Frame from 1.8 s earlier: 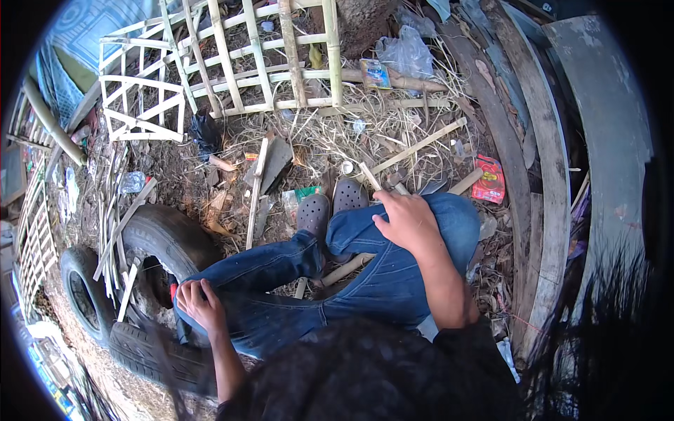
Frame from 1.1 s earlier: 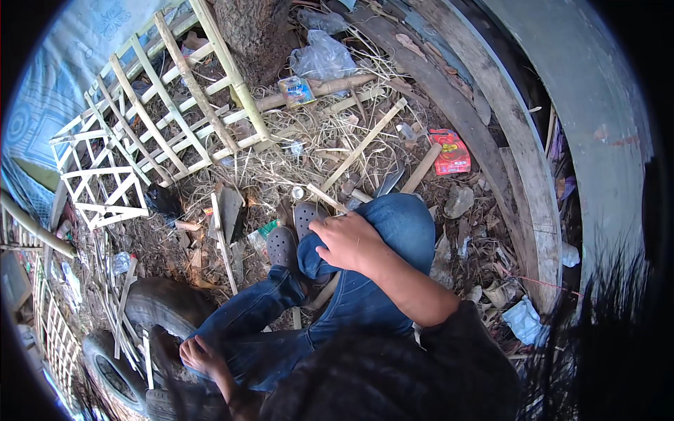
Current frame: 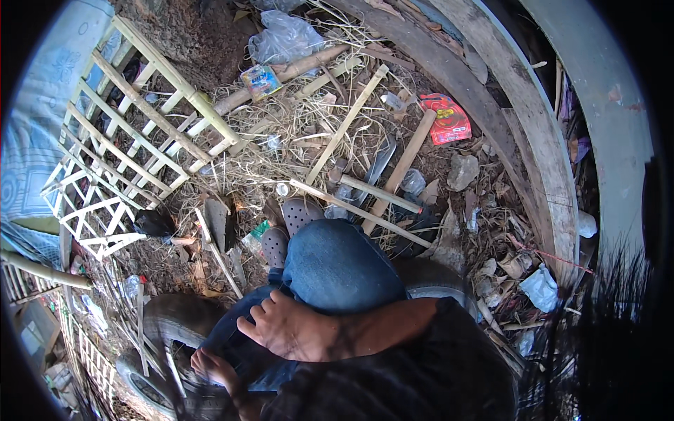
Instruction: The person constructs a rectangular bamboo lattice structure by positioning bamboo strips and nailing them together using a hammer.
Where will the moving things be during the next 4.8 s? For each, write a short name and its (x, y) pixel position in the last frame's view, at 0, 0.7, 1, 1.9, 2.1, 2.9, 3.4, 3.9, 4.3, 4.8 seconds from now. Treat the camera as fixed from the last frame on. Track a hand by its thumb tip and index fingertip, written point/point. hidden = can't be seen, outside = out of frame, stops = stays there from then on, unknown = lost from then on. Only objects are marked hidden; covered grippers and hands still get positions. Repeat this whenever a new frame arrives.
thick brown bamboo pole: (280, 77) (280, 77) (280, 77) (280, 77) (275, 87) (316, 123) (290, 156) stops
long pale bamboo strip: (360, 213) (360, 213) (360, 213) (360, 213) (360, 213) (360, 213) (360, 213) (304, 196) (216, 208) (228, 198)
right hand: (270, 338)/(247, 317) (289, 266)/(282, 246) (377, 178)/(380, 173) (307, 73)/(297, 62) (310, 81)/(304, 63) (359, 102)/(342, 83) (315, 162)/(315, 147) (327, 201)/(329, 196) (245, 197)/(243, 185) (237, 205)/(231, 198)

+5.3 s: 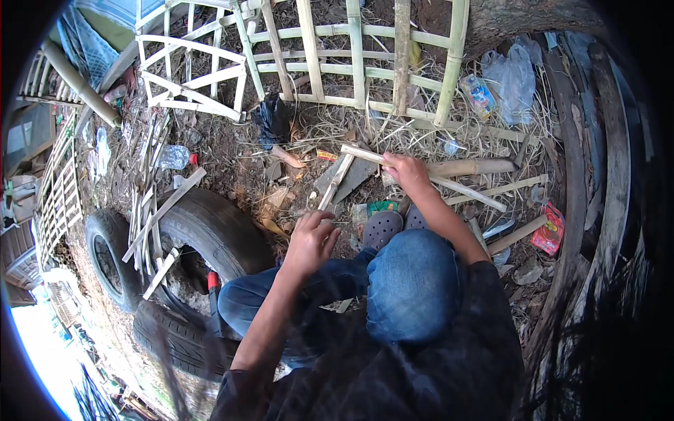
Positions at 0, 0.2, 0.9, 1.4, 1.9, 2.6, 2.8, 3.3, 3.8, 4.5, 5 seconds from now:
shorter pale bamboo strip: (331, 193) (353, 150) (347, 165) (328, 207) (341, 204) stops
left hand: (336, 232)/(331, 232) (369, 187)/(360, 186) (368, 183)/(360, 180) (319, 221)/(314, 229) (333, 186)/(330, 185) (352, 155)/(348, 154) (350, 154)/(346, 153) (349, 154)/(346, 153) (355, 160)/(351, 156) (353, 166)/(348, 165) (352, 164)/(347, 165)

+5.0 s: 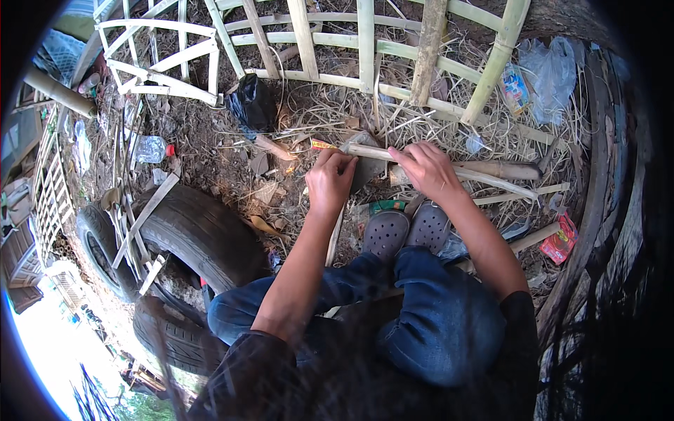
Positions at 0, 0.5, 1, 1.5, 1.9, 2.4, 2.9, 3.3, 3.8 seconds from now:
long pale bamboo strip: (447, 168) (453, 170) (452, 169) (442, 170) (436, 181) (436, 181) (435, 178) (441, 186) (449, 150)
left hand: (354, 160)/(348, 161) (352, 154)/(346, 153) (351, 153)/(345, 153) (353, 147)/(350, 151) (347, 152)/(346, 152) (345, 156)/(346, 145) (344, 150)/(339, 151) stops
right hand: (411, 164)/(393, 152) (410, 165)/(393, 151) (409, 165)/(392, 151) (379, 165)/(369, 151) (355, 154)/(356, 150) (347, 155)/(357, 154) (376, 173)/(383, 154) (407, 173)/(410, 168) (484, 206)/(492, 196)

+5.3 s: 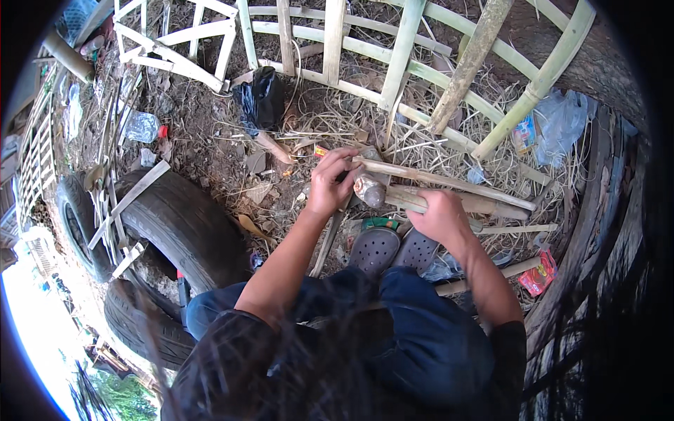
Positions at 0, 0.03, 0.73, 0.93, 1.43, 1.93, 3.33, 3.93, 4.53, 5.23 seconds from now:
hammer with pale handle: (405, 200) (404, 200) (405, 192) (404, 196) (409, 205) (406, 199) (416, 200) (425, 203) (412, 195) (422, 200)

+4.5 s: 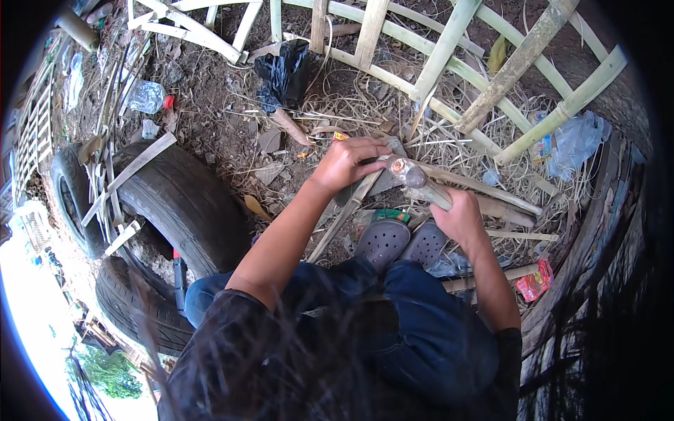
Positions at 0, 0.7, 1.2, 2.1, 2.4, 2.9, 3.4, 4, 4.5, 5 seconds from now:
hammer with pale handle: (432, 191) (441, 196) (441, 204) (437, 203) (444, 199) (443, 203) (446, 198) (436, 196) (438, 191) (443, 200)

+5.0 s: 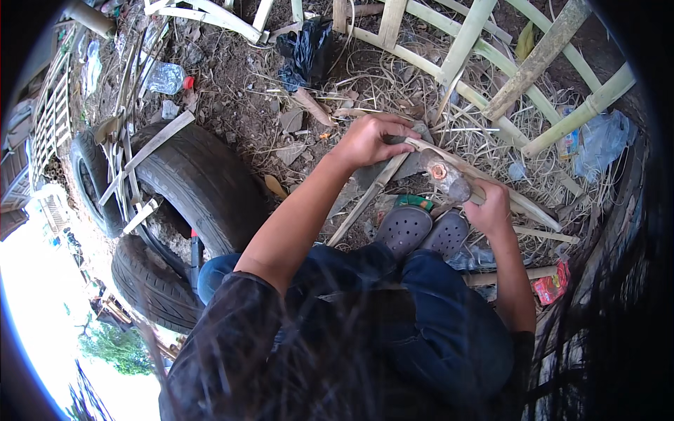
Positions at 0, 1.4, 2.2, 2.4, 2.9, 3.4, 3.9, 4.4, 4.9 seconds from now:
long pale bamboo strip: (485, 179) (488, 184) (485, 178) (483, 176) (482, 178) (479, 175) (489, 181) (500, 195) (500, 195)
hammer with pale handle: (467, 189) (506, 209) (461, 183) (458, 183) (462, 185) (497, 201) (464, 220) (474, 227) (446, 205)
left hand: (409, 152)/(416, 136) (454, 195)/(470, 175) (459, 167)/(456, 157) (458, 165)/(454, 157) (458, 165)/(455, 158) (458, 167)/(456, 160) (464, 174)/(460, 162) (395, 170)/(367, 137) (388, 155)/(374, 123)
right hand: (464, 191)/(467, 183) (498, 216)/(498, 213) (462, 189)/(470, 190) (457, 186)/(465, 188) (462, 187)/(470, 189) (481, 220)/(484, 226) (443, 225)/(445, 232) (455, 232)/(454, 236) (434, 205)/(438, 206)

